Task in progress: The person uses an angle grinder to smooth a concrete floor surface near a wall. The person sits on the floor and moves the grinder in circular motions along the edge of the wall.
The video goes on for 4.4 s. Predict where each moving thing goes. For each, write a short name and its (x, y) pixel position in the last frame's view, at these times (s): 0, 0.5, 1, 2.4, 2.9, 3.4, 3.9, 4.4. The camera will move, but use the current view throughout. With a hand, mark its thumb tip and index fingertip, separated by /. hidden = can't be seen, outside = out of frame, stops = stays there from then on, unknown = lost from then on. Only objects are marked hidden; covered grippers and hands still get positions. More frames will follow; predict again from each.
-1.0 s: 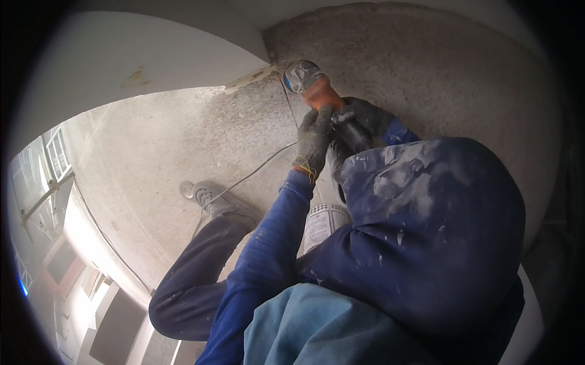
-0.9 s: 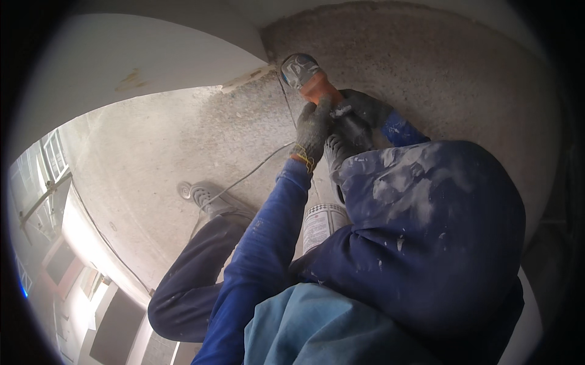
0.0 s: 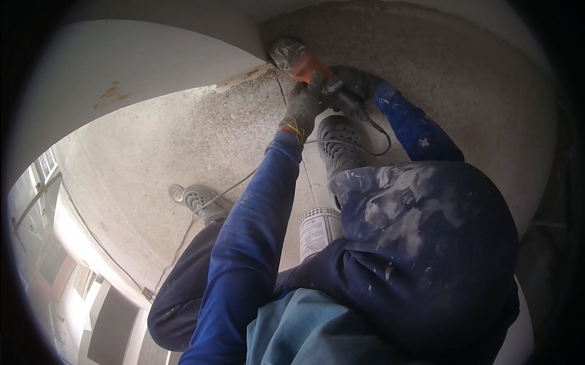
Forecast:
left hand: (314, 73)/(321, 78) (329, 77)/(327, 76) (315, 71)/(323, 78) (326, 86)/(323, 85) (329, 92)/(324, 86) (311, 73)/(316, 78) (317, 76)/(317, 76) (319, 84)/(319, 79)
right hand: (324, 88)/(315, 86) (327, 84)/(319, 84) (323, 81)/(316, 82) (328, 93)/(317, 89) (327, 95)/(318, 90) (317, 78)/(310, 83) (317, 82)/(312, 86) (319, 85)/(314, 87)

